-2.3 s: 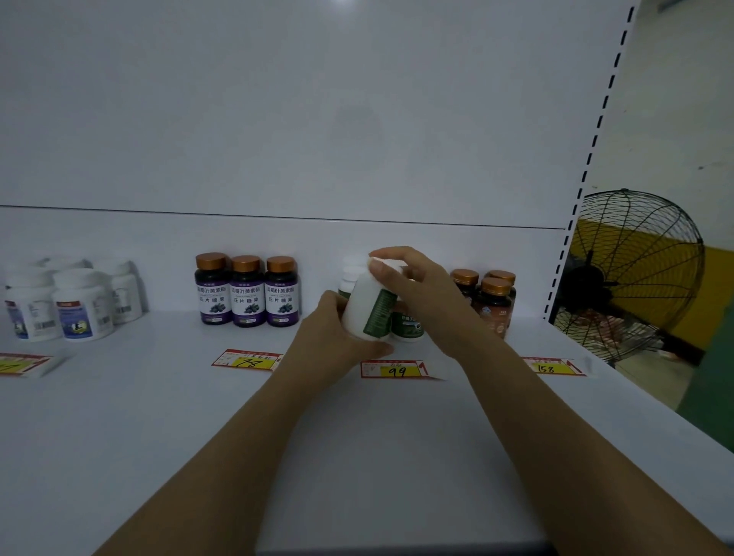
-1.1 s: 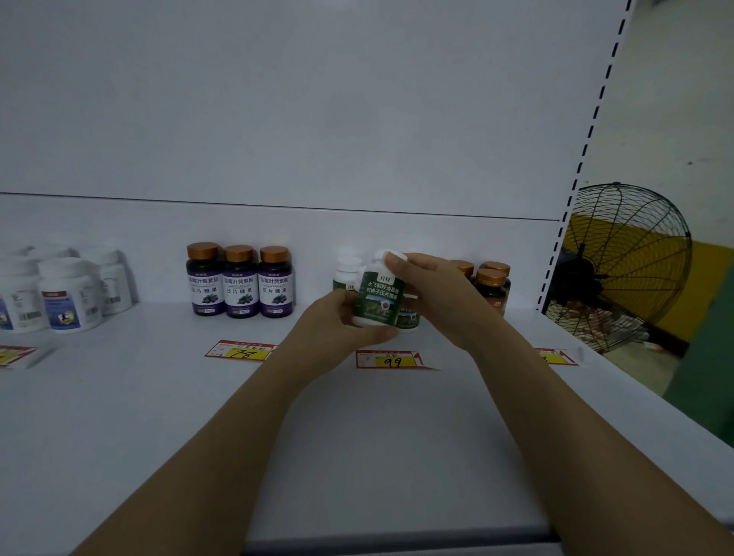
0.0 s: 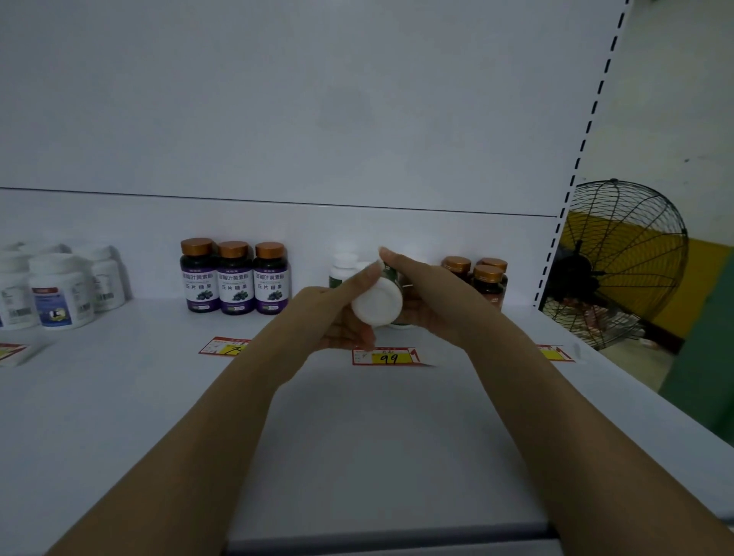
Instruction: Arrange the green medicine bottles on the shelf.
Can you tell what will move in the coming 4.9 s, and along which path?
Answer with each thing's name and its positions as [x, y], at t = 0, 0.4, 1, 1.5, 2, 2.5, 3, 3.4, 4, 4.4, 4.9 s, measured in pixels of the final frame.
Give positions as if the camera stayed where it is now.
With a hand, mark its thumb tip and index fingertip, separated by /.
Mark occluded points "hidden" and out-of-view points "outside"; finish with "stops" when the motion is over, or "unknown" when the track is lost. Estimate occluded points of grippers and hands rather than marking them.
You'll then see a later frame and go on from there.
white bottle with green label: [377, 298] [376, 275] [361, 275] [375, 237] [370, 263] stops
white bottle with green label: hidden hidden hidden [415, 277] [415, 277] [414, 282] [411, 210] [373, 289] [371, 297] [384, 288] [377, 289]
left hand: [377, 272]/[380, 310] [395, 321]/[382, 290] [383, 318]/[362, 277] [403, 369]/[344, 316] [400, 374]/[345, 320] [399, 373]/[345, 319] [398, 333]/[361, 285] [394, 330]/[383, 304] [394, 332]/[381, 308] [403, 332]/[386, 297] [400, 326]/[368, 286]
right hand: [377, 251]/[368, 275] [382, 249]/[375, 231] [367, 245]/[375, 237] [375, 217]/[383, 208] [378, 249]/[383, 247] [401, 261]/[406, 256] [404, 168]/[409, 175] [361, 232]/[367, 252] [368, 248]/[364, 257] [383, 243]/[373, 245] [383, 244]/[374, 236]

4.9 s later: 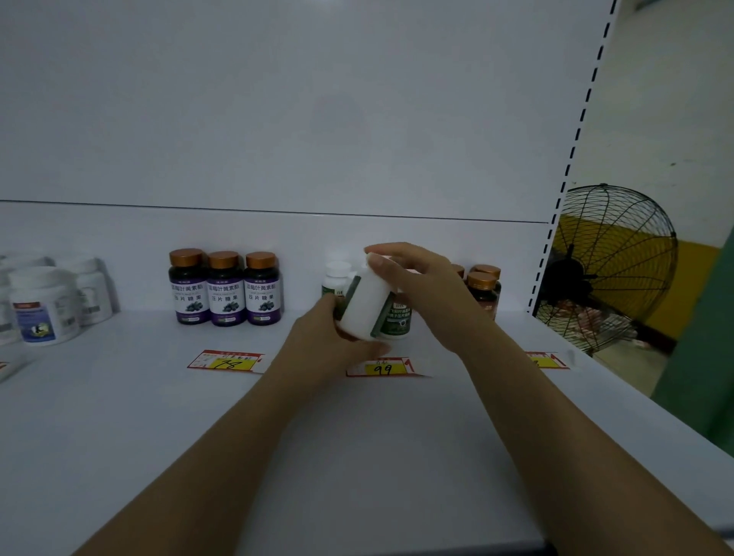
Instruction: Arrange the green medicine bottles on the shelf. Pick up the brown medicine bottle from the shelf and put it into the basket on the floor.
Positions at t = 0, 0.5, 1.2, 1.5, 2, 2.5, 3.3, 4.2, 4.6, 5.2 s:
white bottle with green label: [369, 300] [374, 298] [377, 308] [348, 283] [356, 268] [378, 314] [378, 298] [402, 270] [403, 277] [421, 286]
brown bottle with orange cap: [482, 295] [482, 295] [482, 295] [482, 295] [482, 295] [482, 295] [482, 295] [482, 295] [482, 295] [605, 312]
left hand: [393, 337]/[361, 296] [393, 334]/[370, 302] [396, 344]/[381, 316] [362, 311]/[342, 264] [371, 309]/[351, 259] [377, 290]/[383, 324] [389, 338]/[368, 297] [399, 387]/[344, 329] [395, 385]/[341, 328] [560, 391]/[471, 317]
right hand: [375, 254]/[365, 246] [374, 266]/[375, 240] [375, 272]/[363, 284] [349, 298]/[353, 249] [362, 277]/[360, 231] [375, 267]/[369, 293] [371, 264]/[371, 245] [400, 246]/[405, 243] [400, 260]/[405, 264] [486, 271]/[490, 261]

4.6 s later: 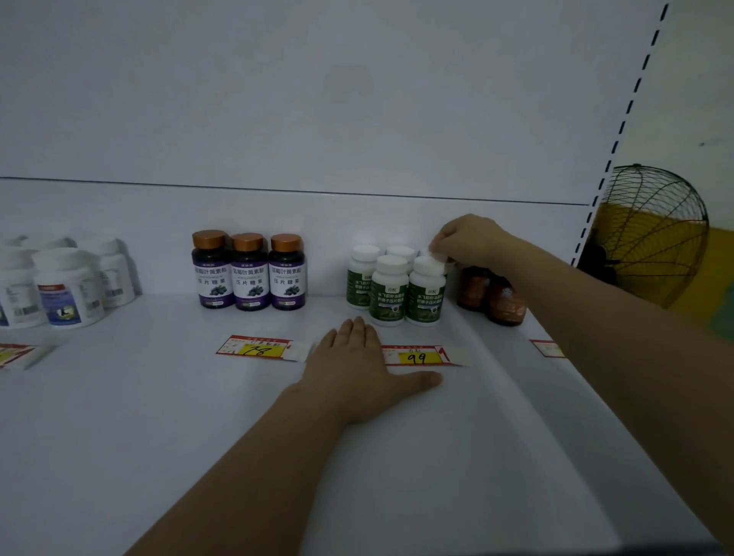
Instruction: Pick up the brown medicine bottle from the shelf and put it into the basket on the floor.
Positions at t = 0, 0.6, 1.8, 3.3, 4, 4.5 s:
white bottle with green label: [436, 263] [457, 273] [457, 273] [457, 273] [457, 273] hidden
brown bottle with orange cap: [506, 303] [520, 296] [537, 269] [537, 294] [571, 292] [328, 288]
left hand: [434, 376]/[372, 314] [617, 387]/[513, 305] [570, 309]/[523, 287] [566, 323]/[528, 293] [538, 351]/[493, 332] [296, 372]/[245, 354]
right hand: [434, 244]/[437, 249] [529, 257]/[530, 247] [568, 236]/[549, 231] [551, 263]/[533, 246] [558, 262]/[545, 250] [302, 252]/[291, 229]

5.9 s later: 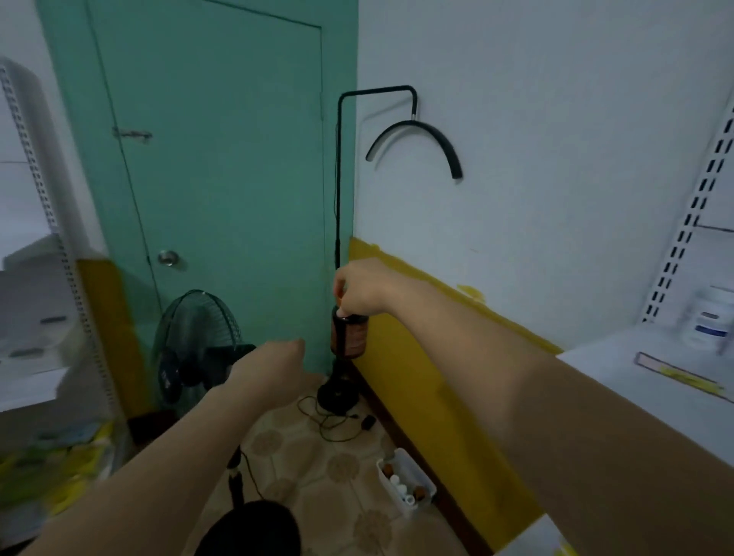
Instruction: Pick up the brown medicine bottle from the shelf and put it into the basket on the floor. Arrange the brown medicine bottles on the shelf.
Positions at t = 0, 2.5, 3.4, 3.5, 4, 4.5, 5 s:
brown bottle with orange cap: [349, 328] [405, 471] [405, 471] [405, 471] hidden hidden hidden
left hand: [329, 373]/[300, 356] [388, 477]/[384, 468] [416, 312]/[410, 303] [428, 301]/[422, 292] [628, 303]/[622, 294] unknown
right hand: [337, 308]/[339, 297] [407, 463]/[411, 462] [442, 280]/[442, 276] [458, 265]/[457, 260] [730, 264]/outside unknown

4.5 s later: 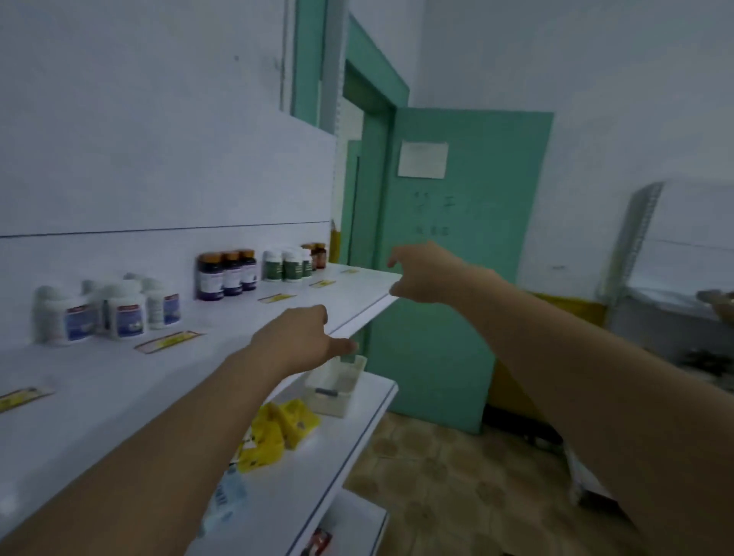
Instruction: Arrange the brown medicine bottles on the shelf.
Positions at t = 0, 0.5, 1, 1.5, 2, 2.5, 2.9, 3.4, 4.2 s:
brown bottle with orange cap: hidden [311, 258] [311, 258] [311, 258] [311, 258] [310, 262] [328, 234] [331, 244] [333, 245]
left hand: [360, 339]/[329, 322] [446, 303]/[431, 293] [438, 271]/[424, 267] [385, 256]/[369, 254] [350, 260]/[335, 261] [344, 269]/[321, 266] [341, 248]/[322, 253] [350, 252]/[340, 251] [348, 254]/[334, 250]
right hand: [398, 280]/[391, 268] [477, 281]/[471, 270] [454, 262]/[447, 253] [392, 248]/[385, 245] [340, 236]/[330, 230] [311, 247]/[304, 246] [330, 222]/[325, 218] [335, 227]/[329, 234] [339, 228]/[332, 231]

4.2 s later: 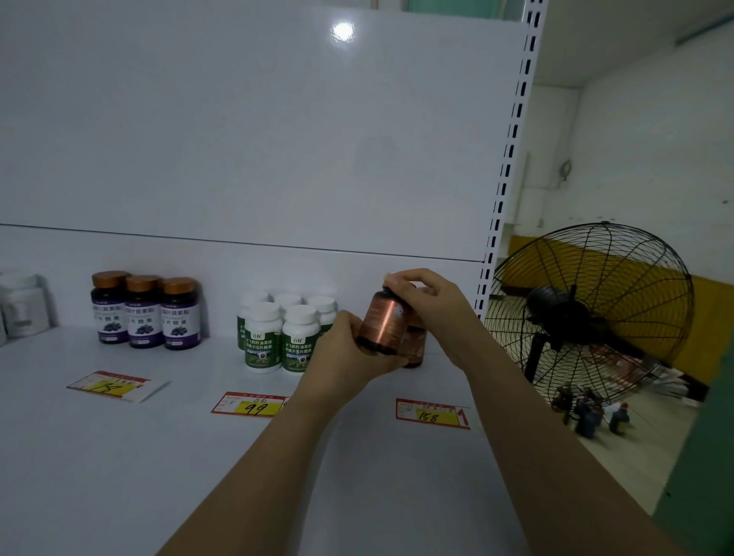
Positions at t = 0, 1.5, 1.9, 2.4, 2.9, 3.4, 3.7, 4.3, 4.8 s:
brown bottle with orange cap: [387, 316] [384, 315] [383, 314] [364, 307] [338, 288] [386, 341] [388, 345] [389, 331] [375, 323]
left hand: [407, 357]/[370, 330] [402, 359]/[379, 321] [401, 357]/[377, 325] [379, 347]/[365, 309] [341, 303]/[332, 263] [396, 316]/[394, 346] [396, 326]/[397, 349] [400, 365]/[380, 337] [426, 404]/[378, 358]
right hand: [389, 275]/[387, 280] [396, 281]/[388, 272] [395, 282]/[383, 275] [363, 293]/[359, 272] [332, 310]/[335, 261] [382, 301]/[385, 326] [385, 302]/[383, 326] [384, 291]/[389, 287] [370, 294]/[375, 291]

